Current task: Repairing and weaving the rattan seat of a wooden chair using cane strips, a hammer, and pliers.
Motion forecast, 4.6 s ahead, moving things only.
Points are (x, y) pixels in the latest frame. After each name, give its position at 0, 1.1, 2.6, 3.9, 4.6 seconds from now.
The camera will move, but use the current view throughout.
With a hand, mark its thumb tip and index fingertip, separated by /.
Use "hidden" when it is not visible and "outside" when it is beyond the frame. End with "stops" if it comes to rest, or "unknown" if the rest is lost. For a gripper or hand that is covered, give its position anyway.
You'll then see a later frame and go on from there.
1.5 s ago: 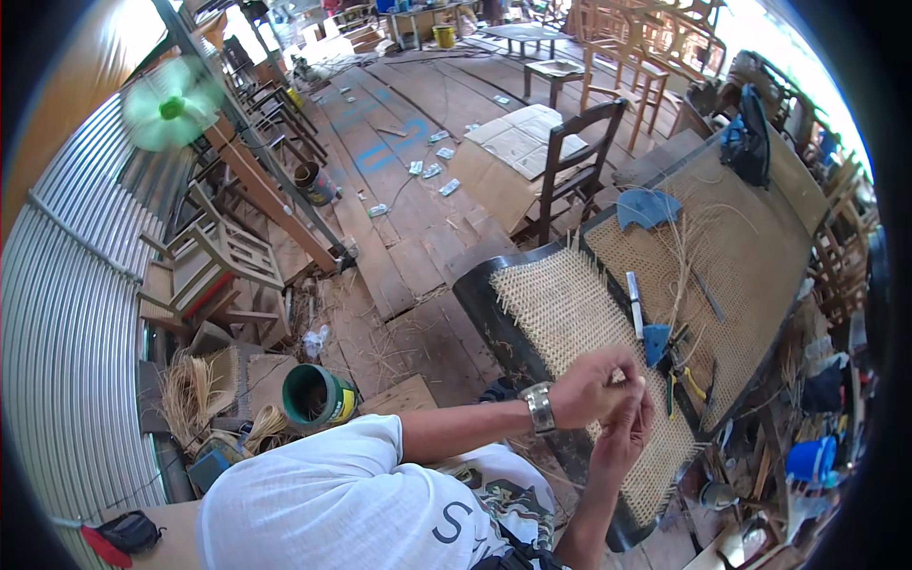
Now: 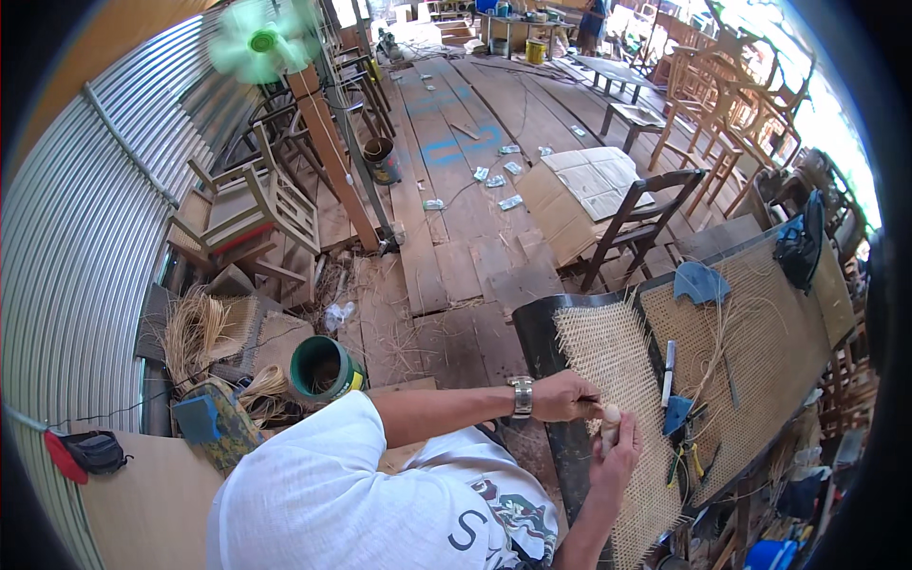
whitish wax lump: (610, 420) (591, 454) (663, 485) (697, 477) (690, 432)
long thin cane strip: (598, 405) (536, 366) (494, 366) (503, 387) hidden
small metal weaving tweezers: (587, 400) hidden (504, 354) (424, 339) hidden
left hand: (599, 413)/(586, 416) (569, 404)/(572, 401) (493, 357)/(494, 352) (438, 351)/(429, 349) (449, 354)/(445, 357)
right hand: (633, 415)/(615, 416) (614, 441)/(596, 430) (664, 485)/(668, 473) (711, 480)/(704, 482) (678, 451)/(676, 456)

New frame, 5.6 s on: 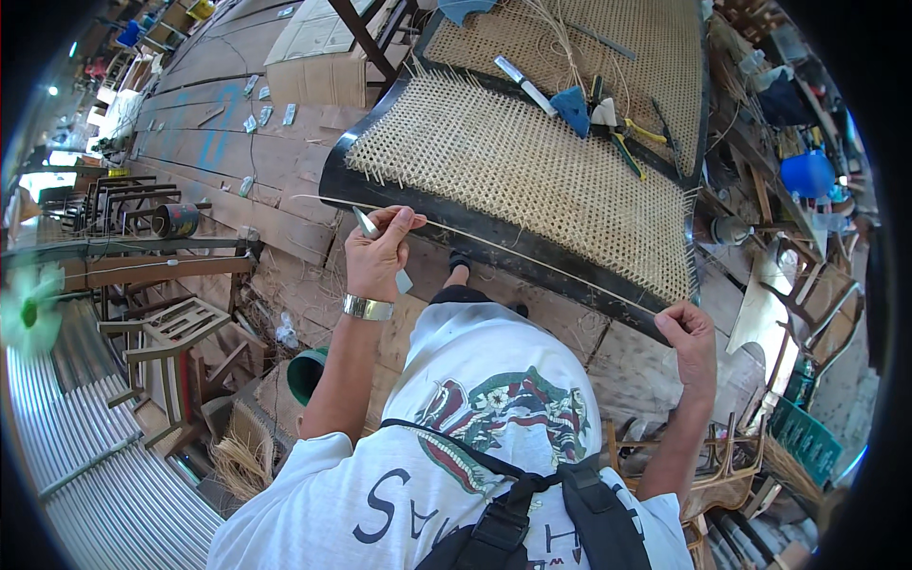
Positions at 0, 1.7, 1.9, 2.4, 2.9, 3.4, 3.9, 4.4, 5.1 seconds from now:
long thin cane strip: (527, 258) (536, 283) (534, 291) (531, 269) (594, 284) (604, 289) (595, 269) (657, 362) (609, 275)
small metal weaving tweezers: (365, 222) (216, 195) (218, 203) (266, 192) (546, 222) (572, 228) (574, 251) (539, 228) (572, 241)
left hand: (402, 208)/(406, 210) (209, 215)/(209, 200) (220, 211)/(222, 218) (290, 184)/(298, 179) (586, 254)/(582, 248) (605, 263)/(596, 258) (590, 260)/(593, 255) (535, 218)/(531, 229) (599, 251)/(587, 246)
right hand: (661, 317)/(662, 322) (748, 348)/(749, 351) (748, 358)/(750, 361) (768, 339)/(783, 334) (597, 314)/(590, 308) (602, 308)/(599, 307) (593, 281)/(590, 278) (663, 340)/(664, 332) (624, 281)/(623, 281)

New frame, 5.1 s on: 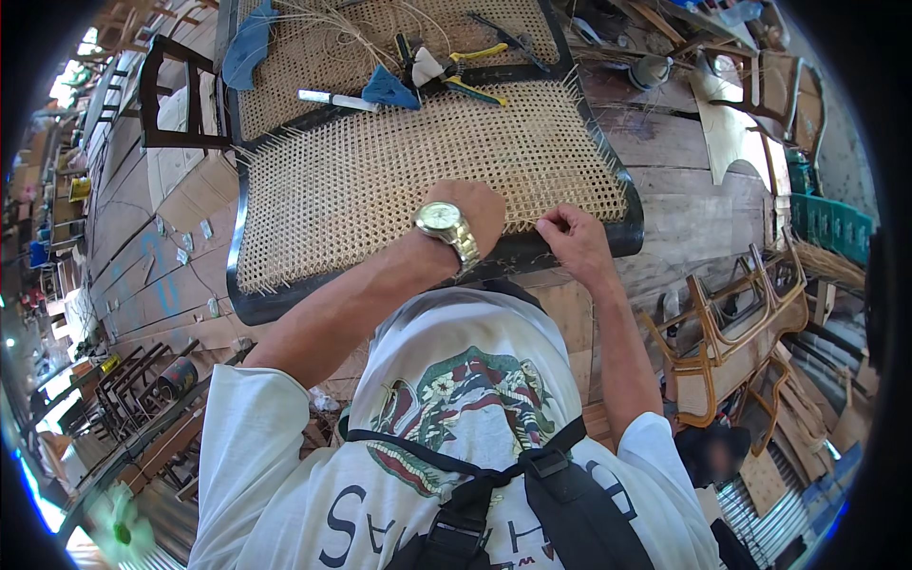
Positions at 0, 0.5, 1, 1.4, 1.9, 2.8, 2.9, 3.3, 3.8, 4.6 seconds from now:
long thin cane strip: (524, 228) (516, 228) (515, 222) (511, 223) (506, 223) (506, 227) (503, 227) (535, 231) (512, 240) (533, 199)
small metal weaving tweezers: (460, 227) (488, 219) (485, 222) (482, 225) (478, 230) hidden hidden hidden hidden hidden
left hand: (493, 220)/(479, 220) (491, 223)/(475, 226) (496, 230)/(472, 231) (492, 230)/(470, 234) (481, 222)/(456, 220) (481, 223)/(473, 217) (483, 216)/(470, 218) (495, 223)/(474, 220) (431, 176)/(406, 169) (479, 217)/(468, 213)
right hand: (542, 226)/(543, 224) (535, 224)/(536, 225) (530, 214)/(531, 213) (527, 218)/(531, 218) (524, 221)/(525, 219) (518, 225)/(523, 223) (515, 222)/(520, 220) (563, 237)/(564, 233) (522, 205)/(525, 183) (534, 211)/(539, 211)

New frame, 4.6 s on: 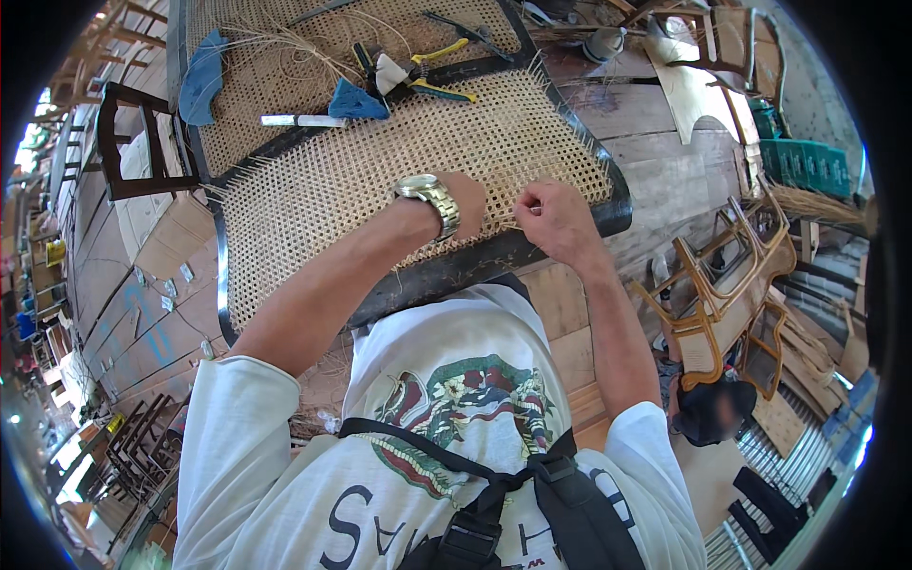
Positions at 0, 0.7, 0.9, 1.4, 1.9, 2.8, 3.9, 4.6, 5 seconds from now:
long thin cane strip: (519, 192) (489, 217) (435, 182) (506, 221) (512, 231) (522, 240) (426, 190) (304, 151) (504, 226)
small metal weaving tweezers: hidden hidden (356, 151) (466, 212) (421, 190) (335, 153) hidden (267, 135) (303, 147)
left hand: (467, 218)/(455, 216) (431, 186)/(397, 191) (376, 164)/(339, 168) (457, 206)/(445, 210) (455, 228)/(447, 229) (361, 164)/(339, 162) (386, 167)/(379, 174) (276, 143)/(271, 146) (261, 101)/(251, 113)
right hand: (522, 204)/(527, 203) (506, 221)/(508, 218) (485, 202)/(488, 200) (508, 198)/(518, 198) (506, 206)/(516, 203) (560, 270)/(570, 270) (459, 208)/(456, 203) (321, 161)/(329, 157) (463, 186)/(465, 191)

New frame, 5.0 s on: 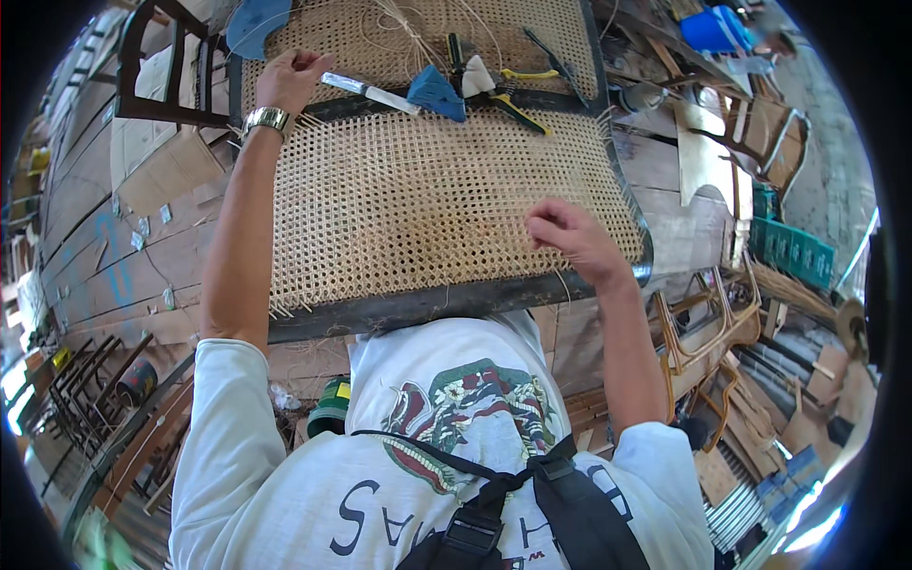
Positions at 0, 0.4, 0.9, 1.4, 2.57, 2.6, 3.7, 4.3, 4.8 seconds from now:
long thin cane strip: (556, 268) (561, 277) (532, 242) (539, 242) (531, 248) (534, 251) (524, 257) (537, 249) (520, 250)
small metal weaving tweezers: (357, 120) (413, 159) (497, 226) (513, 243) (508, 228) (506, 224) (501, 235) (463, 139) (492, 226)
left hand: (330, 55)/(311, 64) (521, 249)/(529, 241) (486, 228)/(479, 225) (503, 234)/(489, 234) (508, 230)/(482, 230) (506, 234)/(480, 231) (496, 232)/(479, 235) (475, 164)/(429, 150) (481, 220)/(465, 217)
right hand: (532, 221)/(529, 225) (744, 270)/(738, 259) (556, 247)/(554, 244) (562, 241)/(559, 241) (538, 229)/(538, 227) (539, 223)/(539, 219) (522, 238)/(527, 235) (511, 199)/(510, 184) (526, 224)/(529, 228)

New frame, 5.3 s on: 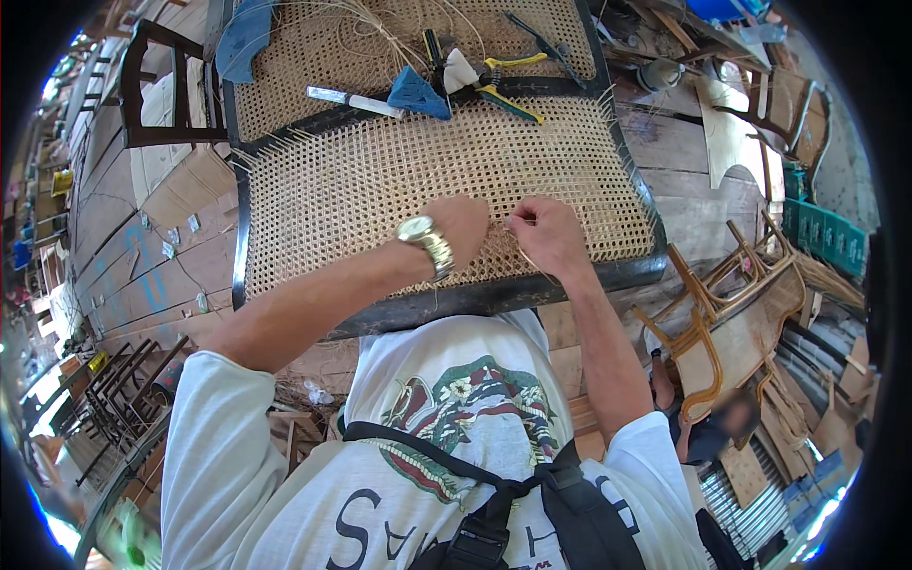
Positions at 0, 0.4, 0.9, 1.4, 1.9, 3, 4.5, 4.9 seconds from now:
long thin cane strip: (520, 251) (507, 225) (533, 260) (548, 254) (518, 245) (477, 215) (494, 219) (504, 221)
small metal weaving tweezers: (489, 218) (491, 215) (397, 126) (495, 203) (376, 144) (412, 155) (461, 220) hidden
left hand: (476, 231)/(466, 231) (489, 220)/(463, 214) (397, 149)/(377, 142) (487, 215)/(474, 199) (391, 158)/(358, 157) (419, 172)/(393, 174) (454, 211)/(446, 211) (471, 207)/(460, 206)
right hand: (515, 222)/(517, 223) (507, 229)/(512, 228) (577, 284)/(555, 294) (579, 214)/(565, 224) (515, 254)/(526, 236) (528, 259)/(526, 244) (514, 216)/(517, 214) (516, 212)/(518, 213)

